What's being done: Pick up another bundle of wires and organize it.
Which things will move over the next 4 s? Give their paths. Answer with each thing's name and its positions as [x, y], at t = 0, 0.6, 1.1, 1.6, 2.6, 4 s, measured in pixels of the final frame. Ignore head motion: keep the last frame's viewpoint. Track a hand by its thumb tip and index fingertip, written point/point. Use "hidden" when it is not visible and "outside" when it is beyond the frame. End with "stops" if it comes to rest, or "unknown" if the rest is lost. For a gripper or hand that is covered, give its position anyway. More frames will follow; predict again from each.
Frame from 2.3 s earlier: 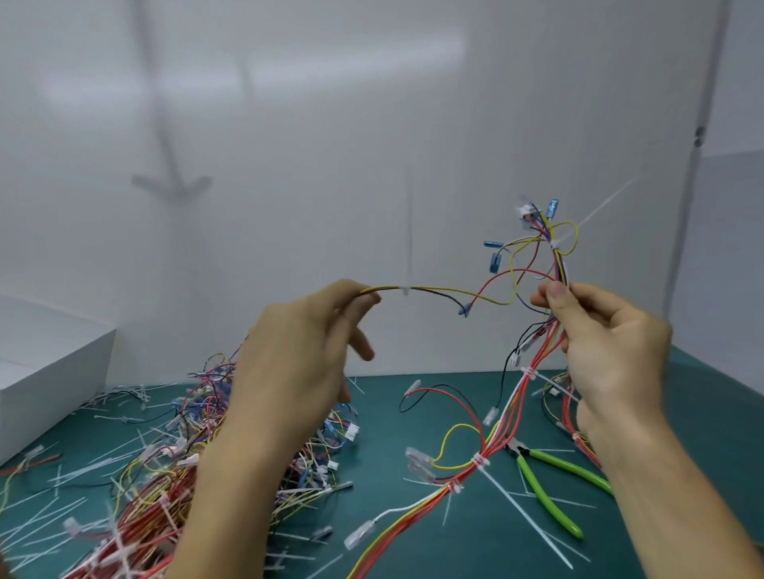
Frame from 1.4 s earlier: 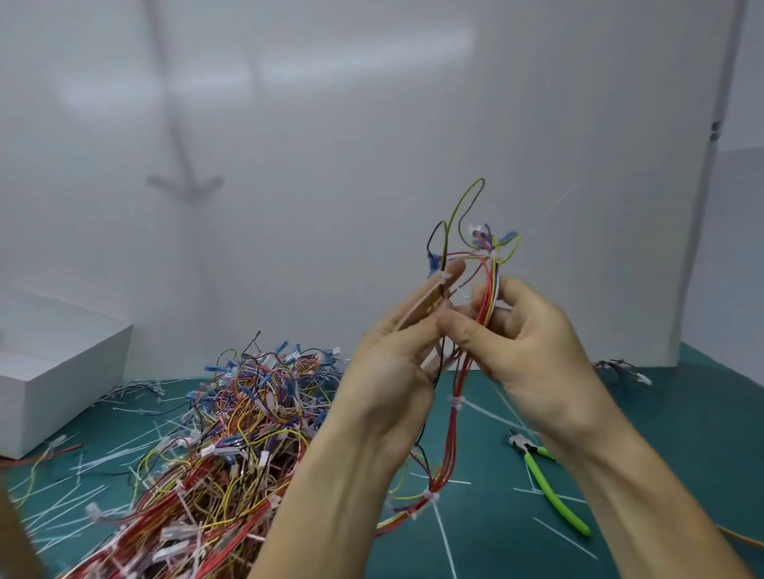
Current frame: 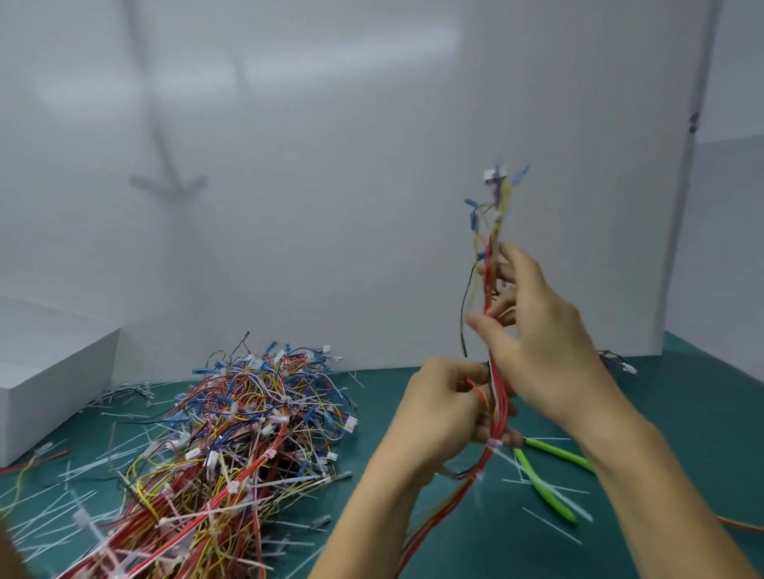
multicolored wire bundle with cable ties: [493, 370] [435, 344] [465, 313] [443, 341] [521, 418] [498, 360]
left hand: [481, 400]/[514, 404] [419, 333]/[432, 319] [427, 265]/[441, 259] [404, 263]/[427, 269] [488, 423]/[505, 431] [470, 288]/[468, 279]
right hand: [468, 315]/[484, 255] [429, 355]/[450, 408] [466, 344]/[458, 328] [489, 369]/[469, 347] [453, 349]/[444, 353] [500, 292]/[504, 285]

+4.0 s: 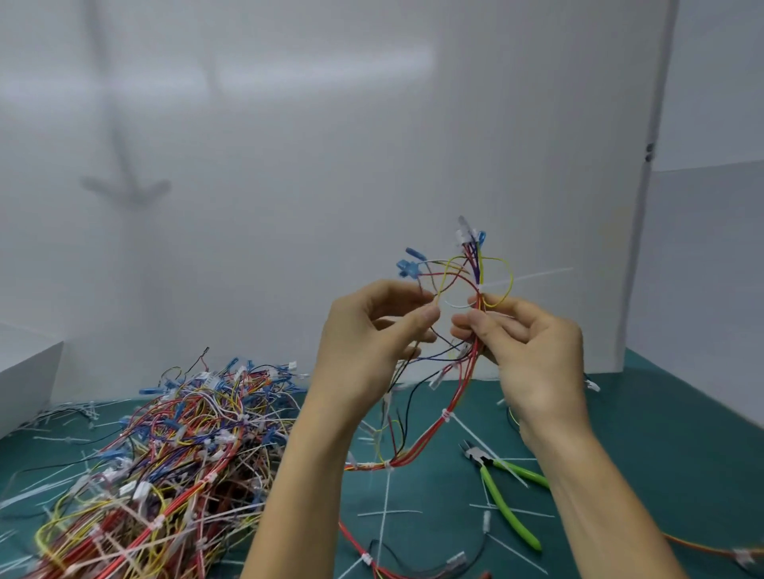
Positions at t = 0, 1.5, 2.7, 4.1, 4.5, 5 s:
multicolored wire bundle with cable ties: [463, 382] [371, 379] [361, 379] [450, 356] [457, 350] [473, 344]
left hand: [435, 307]/[433, 299] [364, 311]/[369, 307] [365, 303]/[374, 291] [386, 352]/[393, 354] [353, 335]/[358, 356] [395, 384]/[411, 403]
right hand: [467, 311]/[470, 304] [399, 354]/[396, 335] [432, 327]/[426, 321] [456, 320]/[461, 303] [464, 316]/[467, 301] [484, 313]/[485, 299]

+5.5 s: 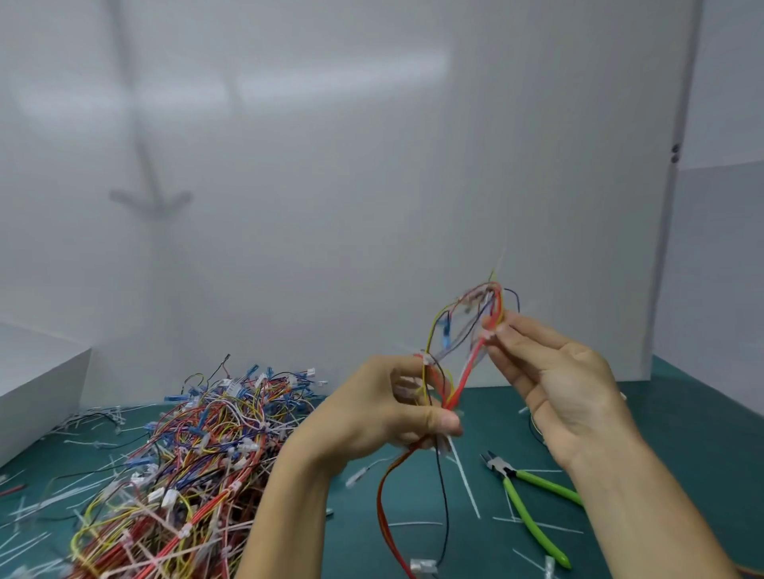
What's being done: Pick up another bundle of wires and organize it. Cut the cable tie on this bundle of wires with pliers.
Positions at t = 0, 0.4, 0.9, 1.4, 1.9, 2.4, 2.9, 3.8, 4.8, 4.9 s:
multicolored wire bundle with cable ties: [468, 364] [396, 360] [369, 329] [369, 317] [384, 338] [469, 361] [485, 352] [389, 382] [375, 401] [375, 402]
green-handled cutting pliers: [525, 495] [525, 495] [525, 495] [525, 495] [525, 495] [525, 495] [525, 495] [525, 495] [527, 511] [528, 511]
left hand: [463, 421]/[452, 406] [406, 341]/[407, 336] [351, 304]/[360, 296] [340, 296]/[353, 289] [364, 307]/[379, 303] [445, 404]/[450, 402] [387, 412]/[390, 377] [342, 297]/[368, 296] [381, 329]/[359, 305] [383, 331]/[362, 304]
right hand: [495, 332]/[494, 315] [454, 360]/[447, 345] [419, 455]/[417, 456] [457, 347]/[456, 339] [459, 367]/[458, 355] [471, 317]/[444, 333] [482, 328]/[464, 317] [399, 408]/[385, 396] [497, 481]/[528, 475] [498, 491]/[525, 481]

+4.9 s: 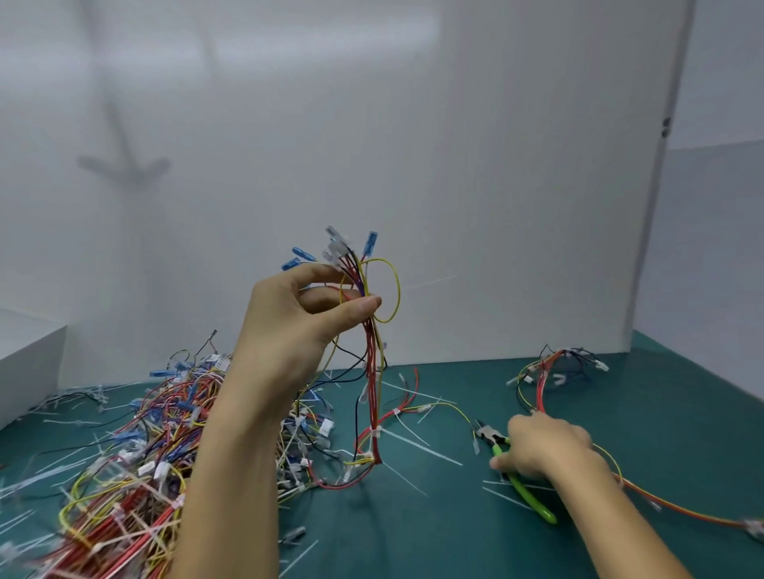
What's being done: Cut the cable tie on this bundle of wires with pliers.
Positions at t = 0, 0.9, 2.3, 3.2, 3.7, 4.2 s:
multicolored wire bundle with cable ties: [372, 370] [380, 357] [390, 363] [388, 361] [411, 358] [445, 355]
green-handled cutting pliers: [517, 474] [447, 336] [432, 331] [440, 343] [461, 332] [485, 313]
left hand: [381, 299]/[358, 271] [378, 282]/[368, 259] [393, 295]/[385, 271] [388, 289]/[383, 262] [401, 282]/[388, 261] [365, 281]/[378, 282]
right hand: [488, 457]/[513, 447] [436, 310]/[427, 339] [423, 321]/[425, 362] [429, 308]/[420, 348] [407, 336]/[409, 342] [436, 307]/[438, 323]

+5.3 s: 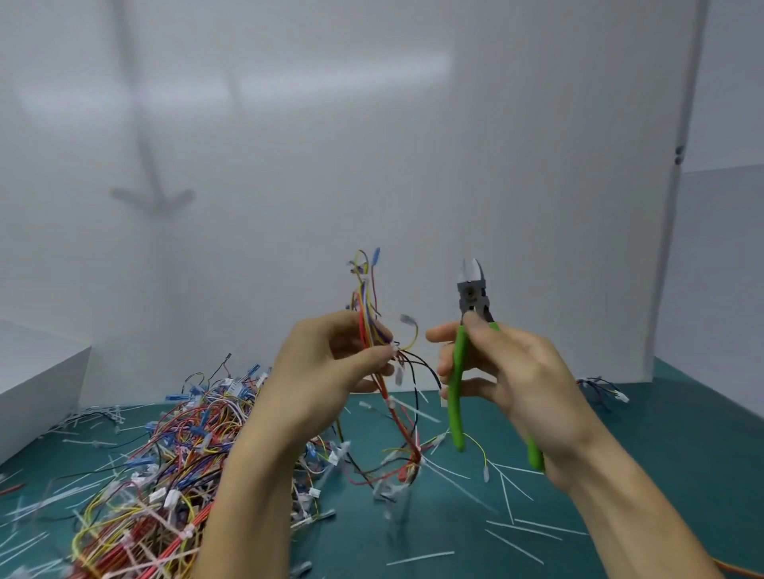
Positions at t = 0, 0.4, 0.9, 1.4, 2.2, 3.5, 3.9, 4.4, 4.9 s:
multicolored wire bundle with cable ties: [382, 384] [357, 364] [363, 365] [366, 365] [368, 366] [426, 376] [432, 369] [437, 370] [436, 375]
green-handled cutting pliers: [477, 344] [443, 418] [444, 419] [451, 424] [448, 418] [462, 354] [467, 351] [473, 352] [474, 351]
left hand: [389, 351]/[393, 342] [361, 343]/[373, 328] [370, 347]/[382, 332] [372, 352]/[389, 339] [375, 355]/[390, 340] [433, 326]/[406, 340] [429, 331]/[434, 340] [431, 338]/[451, 341] [437, 369]/[439, 361]
right hand: [470, 316]/[430, 346] [426, 373]/[412, 425] [420, 372]/[414, 429] [418, 377]/[418, 433] [418, 380]/[428, 429] [416, 364]/[425, 371] [421, 350]/[429, 364] [428, 345]/[435, 364] [431, 346]/[429, 353]

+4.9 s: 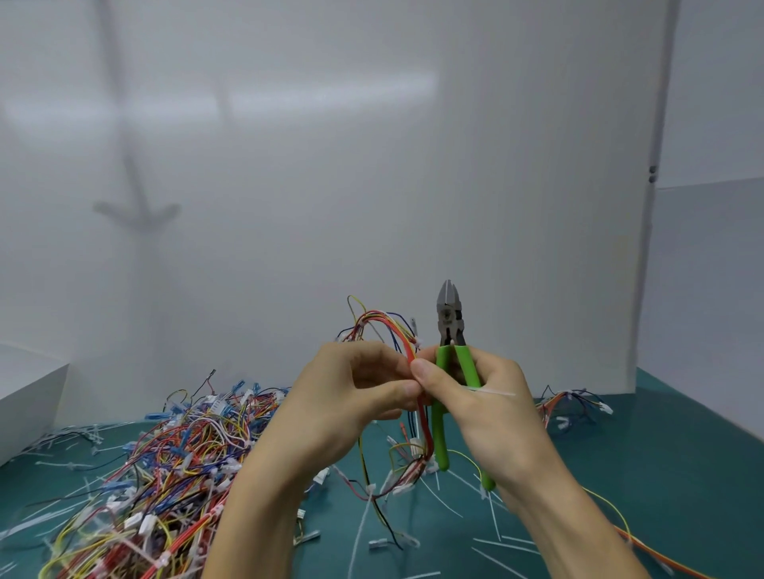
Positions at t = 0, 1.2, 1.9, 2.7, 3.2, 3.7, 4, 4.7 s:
multicolored wire bundle with cable ties: [419, 392] [384, 368] [385, 368] [384, 367] [382, 372] [380, 375] [378, 378] [377, 382]
green-handled cutting pliers: [456, 368] [432, 384] [435, 384] [421, 377] [435, 386] [440, 390] [443, 392] [425, 390]
left hand: [420, 385]/[421, 378] [387, 340]/[389, 319] [386, 339]/[391, 330] [382, 341]/[390, 324] [380, 346]/[387, 335] [380, 349]/[391, 327] [378, 355]/[392, 332] [377, 364]/[389, 336]
right hand: [414, 362]/[412, 369] [407, 376]/[437, 410] [409, 376]/[438, 416] [404, 363]/[422, 421] [408, 373]/[442, 418] [408, 378]/[450, 426] [409, 380]/[459, 429] [411, 380]/[437, 441]

